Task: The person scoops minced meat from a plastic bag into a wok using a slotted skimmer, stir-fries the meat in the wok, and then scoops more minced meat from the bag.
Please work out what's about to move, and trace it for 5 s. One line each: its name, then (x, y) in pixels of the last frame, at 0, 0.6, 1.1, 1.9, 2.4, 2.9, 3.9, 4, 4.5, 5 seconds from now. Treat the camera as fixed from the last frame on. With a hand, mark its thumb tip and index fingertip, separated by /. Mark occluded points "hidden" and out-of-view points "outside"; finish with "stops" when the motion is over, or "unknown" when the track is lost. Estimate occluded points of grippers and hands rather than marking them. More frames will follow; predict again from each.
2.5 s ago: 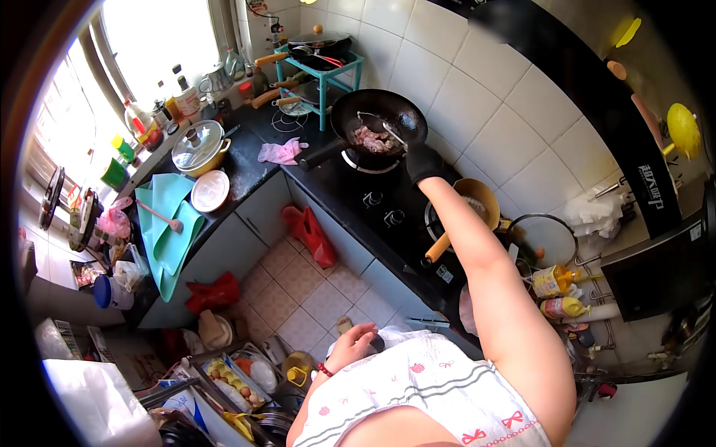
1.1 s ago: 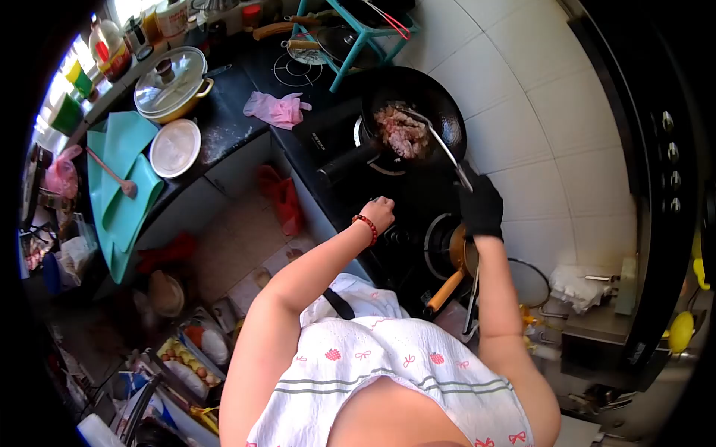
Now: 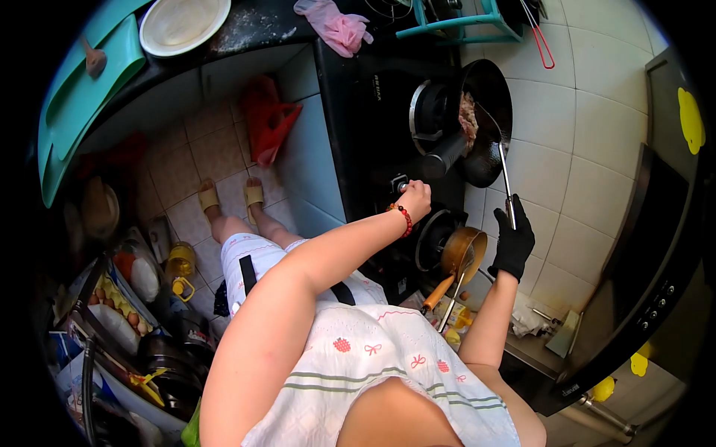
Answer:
long-handled metal skimmer spatula: (503, 168) (500, 164) (500, 164) (500, 166) (498, 172) (521, 193) (512, 193) (523, 204) (527, 212) (516, 198)
portion of browning minced meat: (467, 121) (467, 121) (467, 121) (467, 121) (465, 121) (475, 124) (479, 123) (483, 125) (487, 130) (481, 125)
left hand: (418, 202)/(414, 197) (417, 203)/(414, 197) (417, 204)/(414, 197) (418, 201)/(414, 195) (371, 226)/(371, 222) (213, 234)/(212, 228) (219, 232)/(218, 222) (215, 232)/(214, 223) (202, 236)/(200, 224) (196, 239)/(193, 225)
right hand: (500, 212)/(515, 197) (498, 210)/(512, 194) (499, 208)/(513, 194) (500, 209)/(514, 194) (498, 214)/(507, 199) (520, 222)/(524, 210) (508, 221)/(513, 214) (517, 232)/(521, 221) (519, 241)/(522, 231) (509, 229)/(513, 221)

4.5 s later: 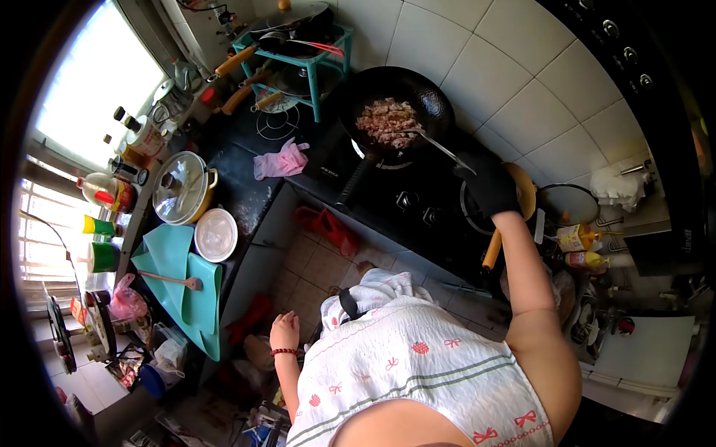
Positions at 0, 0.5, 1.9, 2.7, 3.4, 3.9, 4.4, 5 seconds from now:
long-handled metal skimmer spatula: (440, 146) (428, 146) (412, 114) (422, 122) (422, 107) (437, 120) (452, 135) (436, 136)
left hand: (295, 317)/(293, 313) (295, 321)/(292, 316) (301, 321)/(296, 315) (302, 322)/(297, 317) (314, 326)/(308, 321) (313, 324)/(306, 319) (306, 330)/(300, 325) (300, 332)/(295, 325)
right hand: (457, 171)/(459, 159) (448, 169)/(451, 158) (430, 127)/(431, 120) (443, 138)/(447, 129) (453, 112)/(449, 106) (468, 131)/(466, 123) (482, 150)/(481, 140) (460, 155)/(461, 142)

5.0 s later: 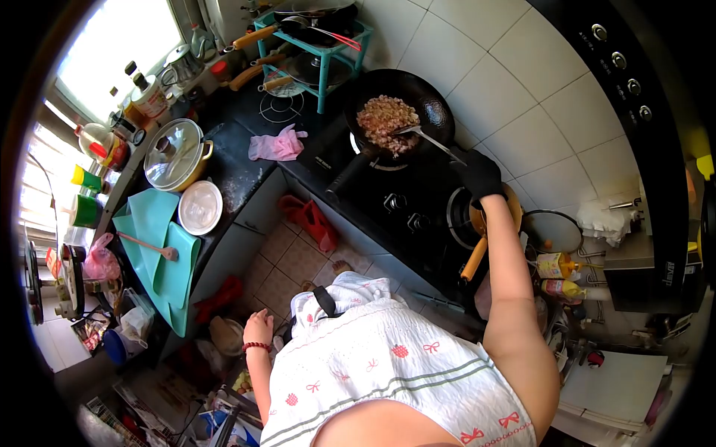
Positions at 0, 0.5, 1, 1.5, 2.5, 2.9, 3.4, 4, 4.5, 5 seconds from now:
long-handled metal skimmer spatula: (435, 142) (434, 135) (434, 150) (440, 156) (433, 161) (424, 166) (420, 157) (403, 145) (402, 140) (399, 128)
right hand: (455, 164)/(458, 152) (449, 158)/(453, 148) (451, 172)/(454, 159) (454, 182)/(459, 168) (449, 184)/(451, 171) (441, 189)/(446, 177) (438, 185)/(439, 175) (423, 168)/(424, 160) (419, 162)/(419, 156) (421, 144)/(420, 132)

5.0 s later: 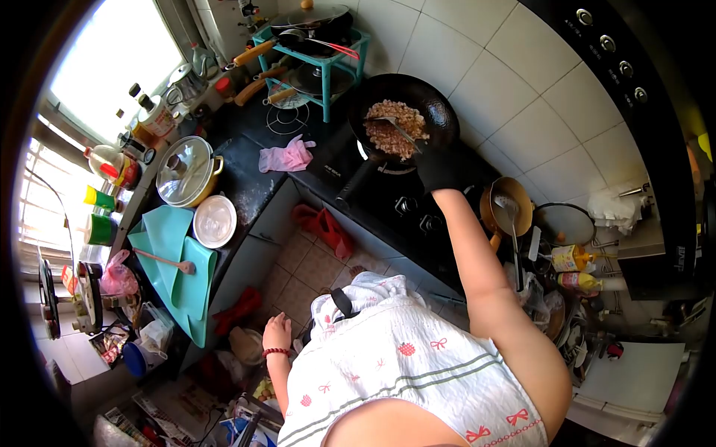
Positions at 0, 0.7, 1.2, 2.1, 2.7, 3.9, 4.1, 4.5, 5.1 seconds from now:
long-handled metal skimmer spatula: (403, 132) (410, 124) (438, 130) (461, 118) (410, 112) (396, 121) (391, 133) (393, 152) (398, 154)
portion of browning minced meat: (396, 127) (395, 130) (396, 130) (398, 130) (383, 131) (381, 132) (385, 129) (386, 128) (391, 127)
left hand: (288, 321)/(283, 313) (314, 313)/(323, 291) (311, 316)/(314, 290) (313, 319)/(313, 292) (310, 322)/(308, 296) (290, 332)/(289, 307) (284, 333)/(284, 308) (279, 333)/(282, 308) (291, 327)/(294, 303)
right hand: (425, 146)/(424, 134) (426, 142)/(428, 128) (454, 150)/(456, 140) (483, 125)/(491, 132) (435, 109)/(449, 111) (421, 138)/(422, 132) (419, 153)/(414, 135) (423, 165)/(428, 140) (422, 181)/(424, 174)

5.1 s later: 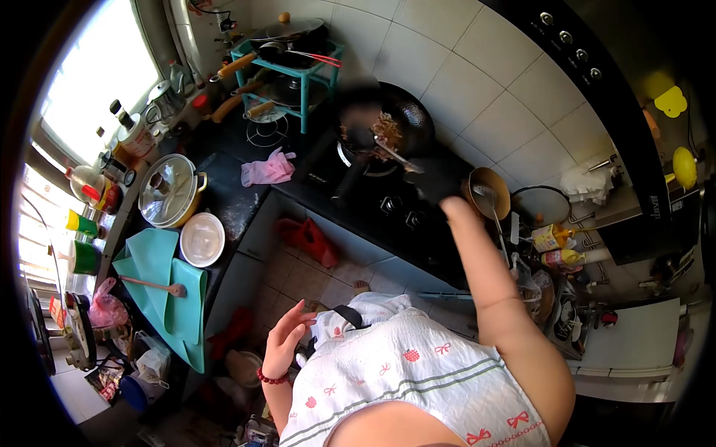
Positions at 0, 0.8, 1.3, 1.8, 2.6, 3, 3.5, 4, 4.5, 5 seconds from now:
long-handled metal skimmer spatula: (388, 151) (424, 130) (427, 142) (568, 238) (534, 289) (532, 288) (532, 298) (528, 301) (538, 301) (541, 279)
clear plastic bag of minced meat: (500, 278) (500, 278) (500, 278) (500, 278) (507, 279) (507, 278) (509, 277) (515, 281) stops
left hand: (304, 328)/(303, 304) (342, 319)/(342, 296) (383, 319)/(386, 296) (501, 320)/(501, 326) (521, 268)/(520, 260) (526, 266)/(522, 258) (530, 266)/(525, 264) (537, 270)/(534, 271) (540, 268)/(539, 267) (543, 262)/(541, 259)
right hand: (412, 173)/(413, 167) (428, 161)/(435, 142) (429, 176)/(433, 164) (564, 275)/(558, 271) (542, 298)/(537, 296) (544, 300)/(537, 295) (536, 308)/(533, 311) (524, 310)/(522, 315) (538, 324)/(540, 318) (546, 303)/(547, 291)

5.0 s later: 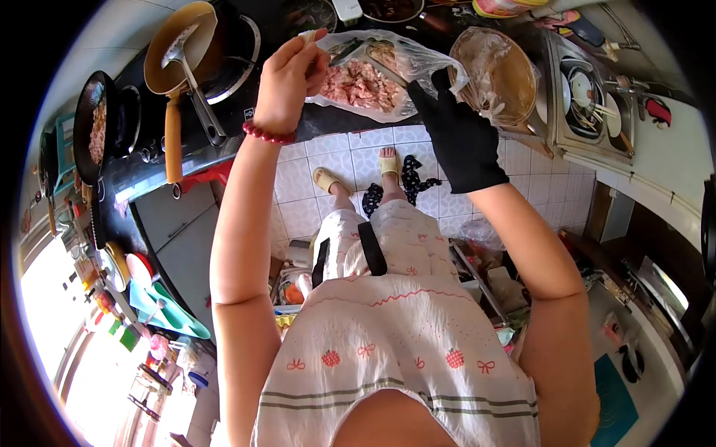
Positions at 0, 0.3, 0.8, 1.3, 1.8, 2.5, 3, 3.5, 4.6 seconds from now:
long-handled metal skimmer spatula: (383, 68) (415, 61) (413, 68) (398, 78) (407, 68) (431, 67) (442, 48) (418, 75) (384, 74)
clear plastic bag of minced meat: (371, 76) (378, 74) (377, 78) (375, 79) (378, 80) (386, 79) (386, 77) stops
left hand: (314, 44)/(329, 33) (321, 44)/(335, 31) (327, 50)/(339, 38) (323, 53)/(336, 38) (328, 50)/(340, 37) (333, 51)/(343, 37) (343, 60)/(353, 50) (343, 52)/(354, 40) (326, 59)/(338, 46)
right hand: (442, 116)/(424, 86) (465, 102)/(447, 75) (472, 115)/(452, 85) (464, 122)/(438, 95) (468, 102)/(444, 80) (482, 104)/(462, 76) (495, 50)/(486, 48) (469, 75)/(466, 81) (412, 96)/(408, 99)

